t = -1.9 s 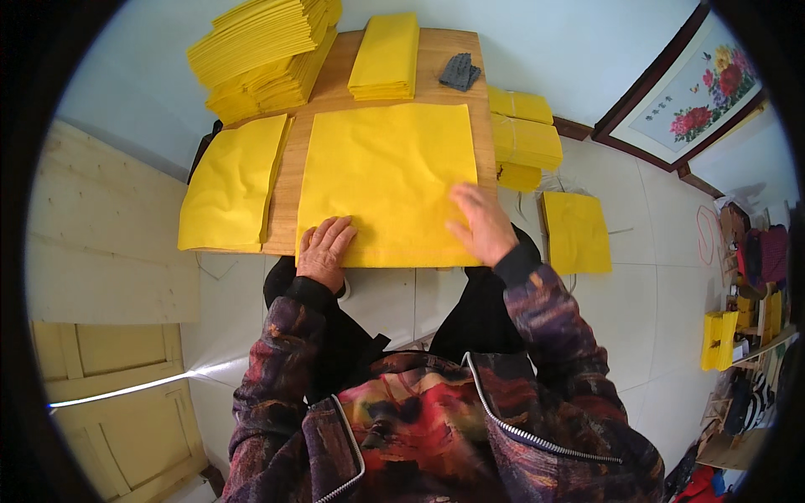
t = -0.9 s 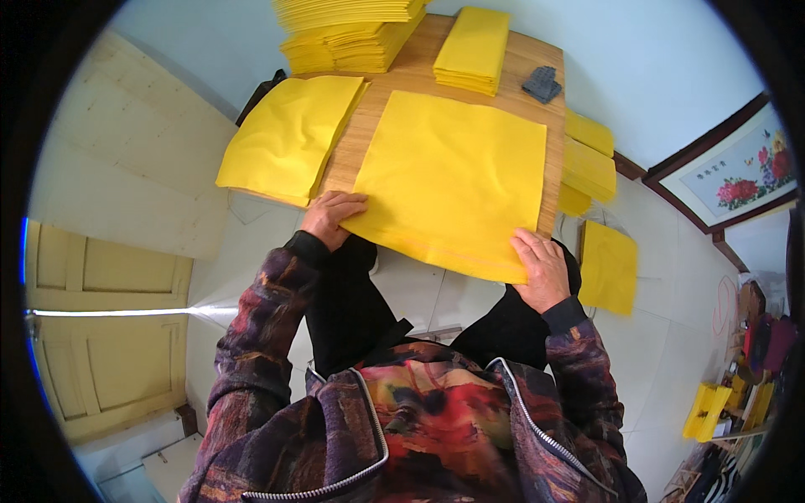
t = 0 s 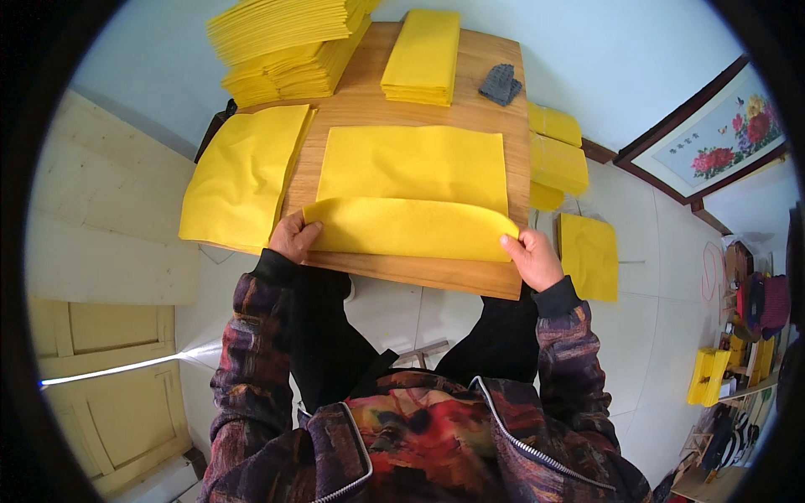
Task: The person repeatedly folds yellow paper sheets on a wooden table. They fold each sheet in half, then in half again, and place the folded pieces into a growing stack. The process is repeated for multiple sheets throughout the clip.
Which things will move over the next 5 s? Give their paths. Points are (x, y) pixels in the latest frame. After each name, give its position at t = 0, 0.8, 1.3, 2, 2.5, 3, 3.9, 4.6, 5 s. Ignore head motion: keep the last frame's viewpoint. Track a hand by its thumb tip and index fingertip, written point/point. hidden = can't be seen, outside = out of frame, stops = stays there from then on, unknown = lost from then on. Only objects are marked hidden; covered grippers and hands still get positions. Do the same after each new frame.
left hand: (318, 225)/(324, 219) (319, 212)/(310, 215) (322, 211)/(312, 216) (325, 208)/(314, 207) (330, 203)/(314, 200) (326, 200)/(317, 195) (412, 260)/(397, 214) (409, 257)/(397, 214) (380, 234)/(376, 191)
right hand: (502, 239)/(512, 245) (502, 221)/(510, 226) (501, 216)/(510, 222) (500, 209)/(507, 214) (502, 203)/(514, 207) (497, 202)/(508, 209) (445, 226)/(453, 218) (445, 226)/(455, 189) (481, 225)/(488, 185)

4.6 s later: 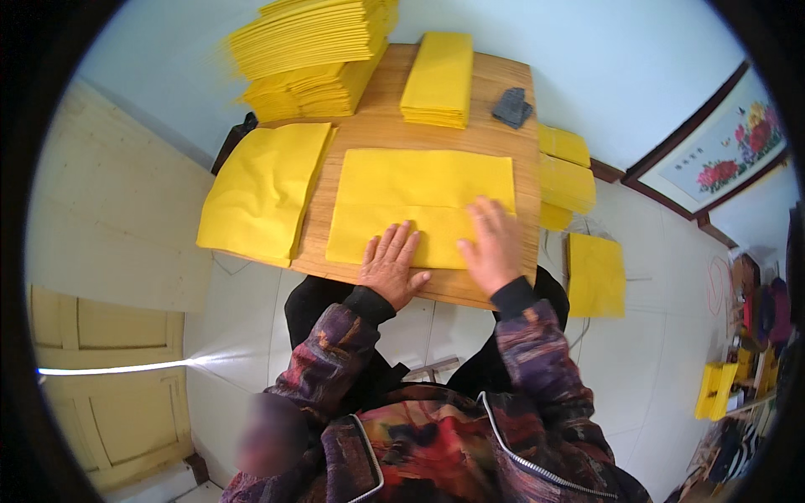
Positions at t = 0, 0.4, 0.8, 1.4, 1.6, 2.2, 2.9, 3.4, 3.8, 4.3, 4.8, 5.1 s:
left hand: (425, 273)/(414, 232) (396, 250)/(394, 209) (364, 239)/(364, 199) (357, 234)/(354, 210) (354, 230)/(353, 213) (352, 208)/(346, 205) (353, 207)/(346, 198) (352, 206)/(346, 196) (352, 206)/(345, 190) (469, 232)/(462, 201) (391, 237)/(373, 205) (329, 235)/(320, 227)
right hand: (460, 244)/(469, 208) (493, 243)/(500, 205) (496, 246)/(505, 213) (495, 245)/(505, 226) (500, 242)/(506, 228) (508, 224)/(515, 224) (514, 223)/(528, 226) (455, 244)/(472, 211) (457, 250)/(476, 210) (462, 251)/(475, 207) (457, 246)/(474, 206) (464, 235)/(475, 204)

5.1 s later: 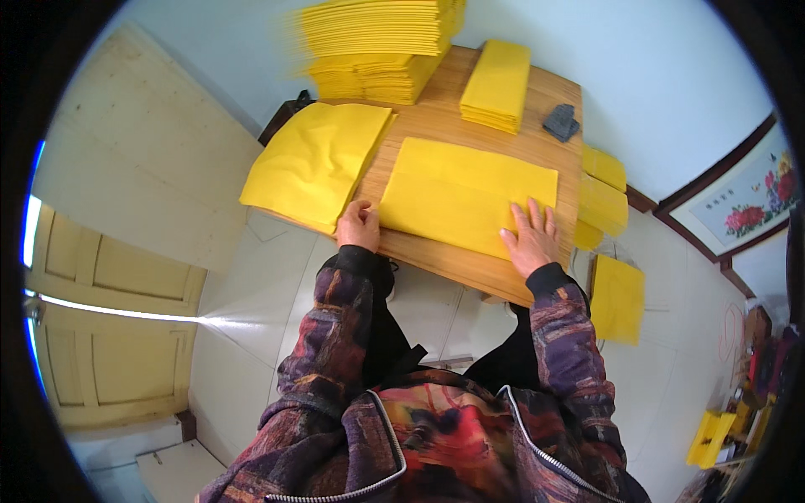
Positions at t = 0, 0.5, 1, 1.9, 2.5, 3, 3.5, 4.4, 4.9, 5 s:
left hand: (375, 213)/(367, 205) (380, 214)/(372, 204) (380, 215)/(372, 206) (371, 216)/(368, 205) (475, 226)/(473, 196) (470, 227)/(470, 195) (420, 219)/(408, 188) unknown

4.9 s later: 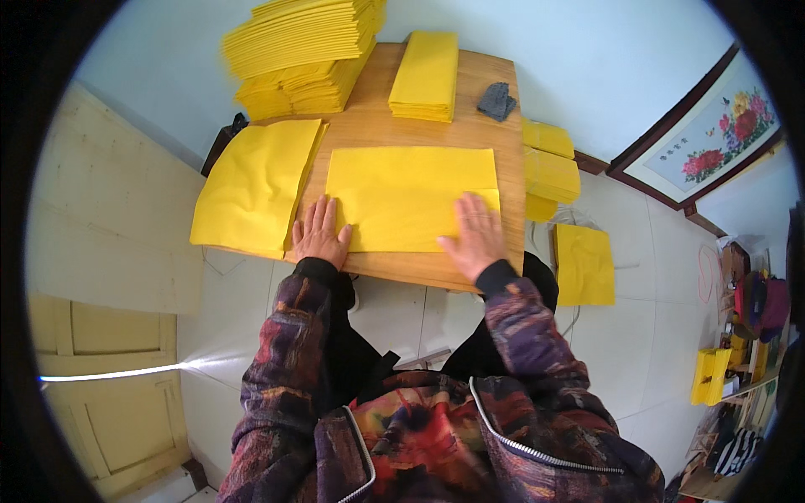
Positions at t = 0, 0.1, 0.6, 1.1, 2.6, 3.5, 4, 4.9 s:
yellow paper sheet: (411, 197) (411, 197) (416, 198) (419, 204) (416, 223) stops
left hand: (347, 228)/(330, 201) (348, 227)/(331, 199) (354, 229)/(334, 203) (367, 251)/(339, 226) (350, 274)/(366, 243) (379, 248)/(374, 211) unknown
right hand: (439, 240)/(458, 200) (467, 237)/(488, 201) (378, 285)/(382, 237) (444, 296)/(449, 267) (476, 278)/(488, 233) (487, 169)/(496, 175) (489, 166)/(498, 171) (436, 206)/(454, 172)

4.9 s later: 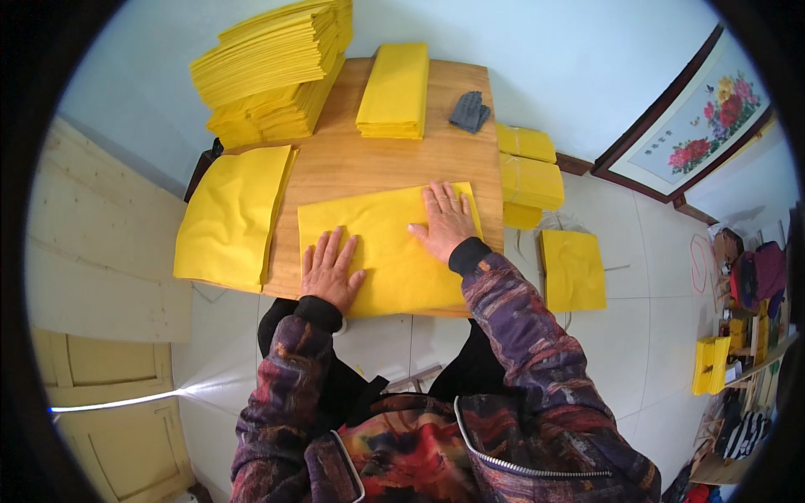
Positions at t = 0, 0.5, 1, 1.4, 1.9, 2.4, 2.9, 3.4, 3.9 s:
left hand: (359, 273)/(351, 238) (405, 230)/(396, 205) (331, 225)/(318, 200) (326, 227)/(315, 200) (333, 234)/(317, 201) (331, 304)/(335, 285) (320, 304)/(326, 299) (315, 278)/(317, 266) (313, 250)/(310, 240)
right hand: (412, 227)/(429, 190) (425, 226)/(448, 186) (427, 227)/(448, 187) (354, 247)/(368, 206) (469, 253)/(492, 215) (463, 310)/(470, 259) (479, 311)/(474, 274) (485, 277)/(481, 264) (478, 245)/(489, 251)

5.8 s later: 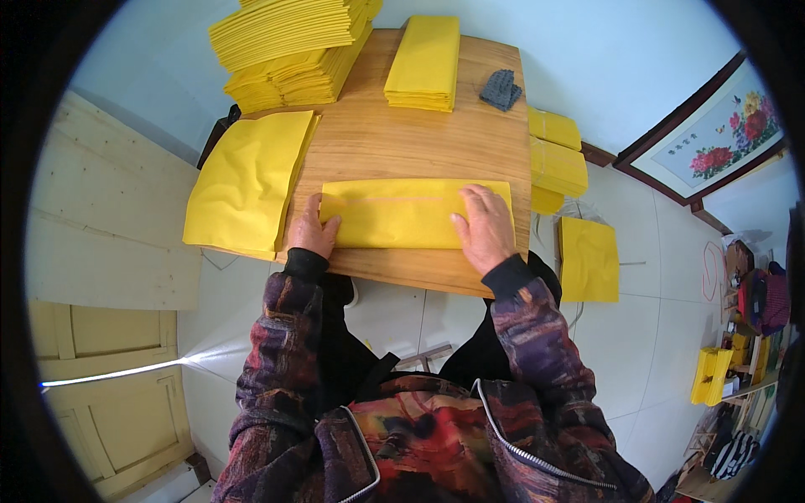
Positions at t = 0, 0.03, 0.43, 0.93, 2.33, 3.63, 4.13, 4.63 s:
yellow paper sheet: (415, 213) (415, 212) (416, 213) (417, 212) (417, 212) (417, 230) (421, 242) (412, 212)
left hand: (338, 219)/(322, 196) (338, 219)/(322, 196) (337, 217)/(320, 192) (362, 213)/(357, 188) (374, 213)/(361, 181) (352, 248)/(347, 230) (343, 272)/(344, 271) (340, 175)/(329, 155)
right hand: (461, 217)/(472, 197) (449, 217)/(458, 193) (454, 214)/(463, 187) (454, 217)/(467, 185) (475, 212)/(500, 181) (428, 320)/(429, 308) (425, 304)/(422, 293) (458, 239)/(458, 231)

